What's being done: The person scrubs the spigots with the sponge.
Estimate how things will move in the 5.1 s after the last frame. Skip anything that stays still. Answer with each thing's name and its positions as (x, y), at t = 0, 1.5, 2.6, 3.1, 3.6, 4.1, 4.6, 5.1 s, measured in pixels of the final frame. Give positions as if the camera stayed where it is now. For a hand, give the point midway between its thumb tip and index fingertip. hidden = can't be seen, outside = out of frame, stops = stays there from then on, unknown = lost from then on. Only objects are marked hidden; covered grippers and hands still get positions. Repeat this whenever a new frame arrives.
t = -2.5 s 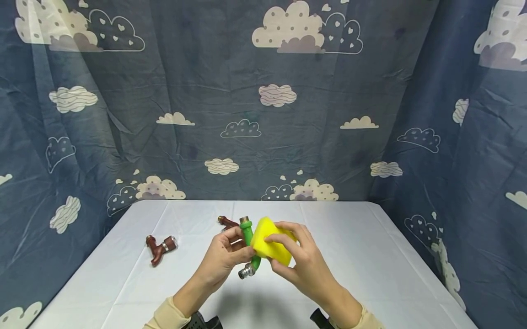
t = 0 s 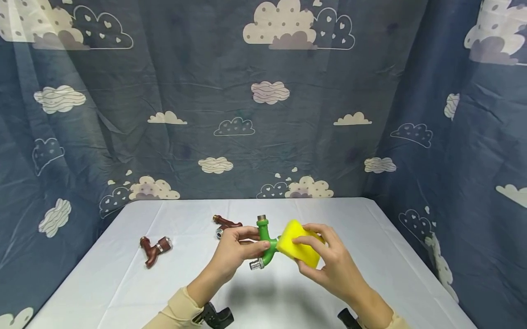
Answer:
green spigot: (268, 244) (301, 244) (310, 247) stops
yellow sponge: (299, 244) (344, 229) (343, 229) (340, 228) (339, 229) stops
left hand: (276, 238) (304, 240) (300, 239) (265, 219) (239, 218) (235, 225) (234, 228) (233, 220)
right hand: (304, 251) (348, 229) (346, 227) (344, 226) (342, 228) stops

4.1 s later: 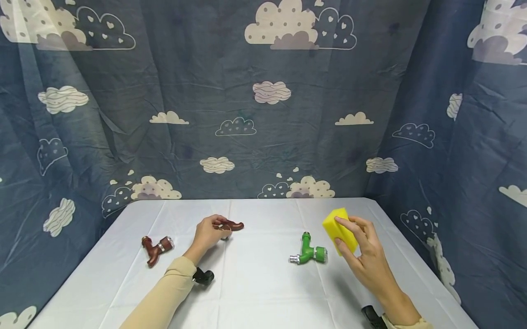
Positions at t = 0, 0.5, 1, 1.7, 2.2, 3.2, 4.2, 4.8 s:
yellow sponge: (340, 230) (339, 231) (337, 230) (295, 243) (284, 250) (287, 247) (292, 247) (285, 254)
brown spigot: (228, 226) (228, 225) (230, 218) (261, 237) (268, 252) (268, 262) (282, 256) (269, 226)
left hand: (237, 225) (236, 228) (235, 220) (260, 234) (270, 245) (265, 250) (272, 249) (261, 232)
right hand: (343, 229) (343, 230) (341, 229) (297, 246) (284, 256) (289, 252) (303, 232) (298, 236)

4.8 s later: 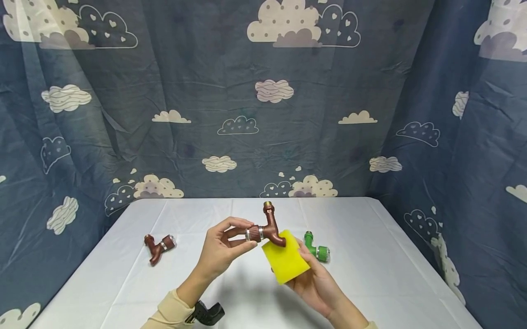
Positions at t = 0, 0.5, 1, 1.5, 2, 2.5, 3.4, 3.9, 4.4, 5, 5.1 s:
yellow sponge: (286, 258) (299, 245) (295, 247) (287, 256) (291, 253) (293, 251) (292, 254) (287, 258) (292, 253) stops
brown spigot: (268, 230) (268, 235) (267, 239) (267, 252) (272, 272) (271, 277) (287, 257) (272, 235) (263, 228) stops
left hand: (261, 235) (265, 237) (268, 239) (272, 248) (273, 259) (270, 261) (278, 257) (268, 241) (265, 241) stops
right hand: (299, 240) (301, 243) (296, 254) (291, 263) (294, 257) (297, 251) (303, 240) (302, 240) (307, 238) (295, 251) (295, 252)

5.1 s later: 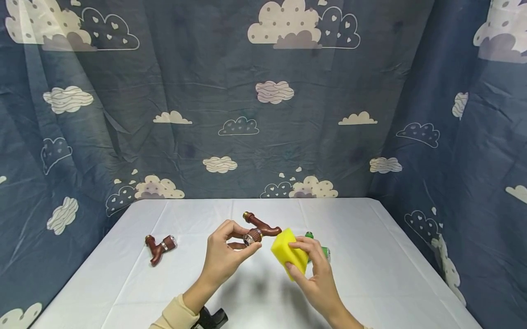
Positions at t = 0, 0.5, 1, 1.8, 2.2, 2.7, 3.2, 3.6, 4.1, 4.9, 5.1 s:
brown spigot: (260, 228) (267, 242) (274, 271) (283, 268) (289, 261) (282, 243) (275, 245) (274, 251) (266, 248) (256, 244) (256, 246)
left hand: (263, 240) (273, 247) (274, 257) (275, 255) (280, 258) (277, 252) (284, 249) (278, 242) (275, 243) (265, 233) (265, 234)
right hand: (295, 252) (292, 256) (295, 252) (307, 236) (308, 237) (306, 239) (299, 245) (295, 250) (289, 259) (292, 259) (295, 258)

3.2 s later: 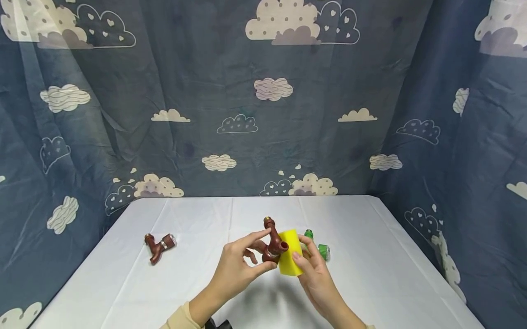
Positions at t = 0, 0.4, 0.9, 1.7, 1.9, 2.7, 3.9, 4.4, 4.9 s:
yellow sponge: (290, 252) (287, 254) (284, 255) (286, 251) (289, 251) (304, 247) (286, 259) (284, 255) (282, 255)
brown spigot: (274, 244) (273, 249) (265, 246) (255, 242) (255, 245) (273, 253) (261, 258) (257, 248) (259, 241)
left hand: (282, 247) (277, 241) (274, 242) (263, 232) (263, 232) (275, 246) (273, 253) (268, 240) (265, 236)
right hand: (298, 243) (294, 249) (288, 257) (291, 257) (294, 256) (313, 243) (288, 256) (288, 260) (287, 265)

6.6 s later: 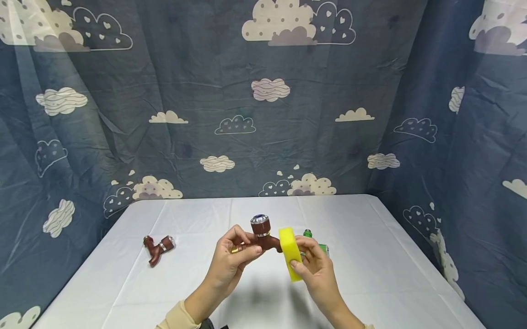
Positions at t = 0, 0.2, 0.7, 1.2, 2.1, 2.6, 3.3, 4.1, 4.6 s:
brown spigot: (263, 239) (263, 242) (269, 254) (274, 257) (279, 255) (265, 237) (265, 242) (270, 275) (269, 241)
left hand: (263, 244) (269, 238) (278, 242) (275, 253) (274, 247) (260, 232) (267, 241) (268, 260) (262, 235)
right hand: (299, 249) (301, 246) (303, 245) (305, 246) (295, 248) (295, 251) (288, 261) (296, 256) (294, 243)

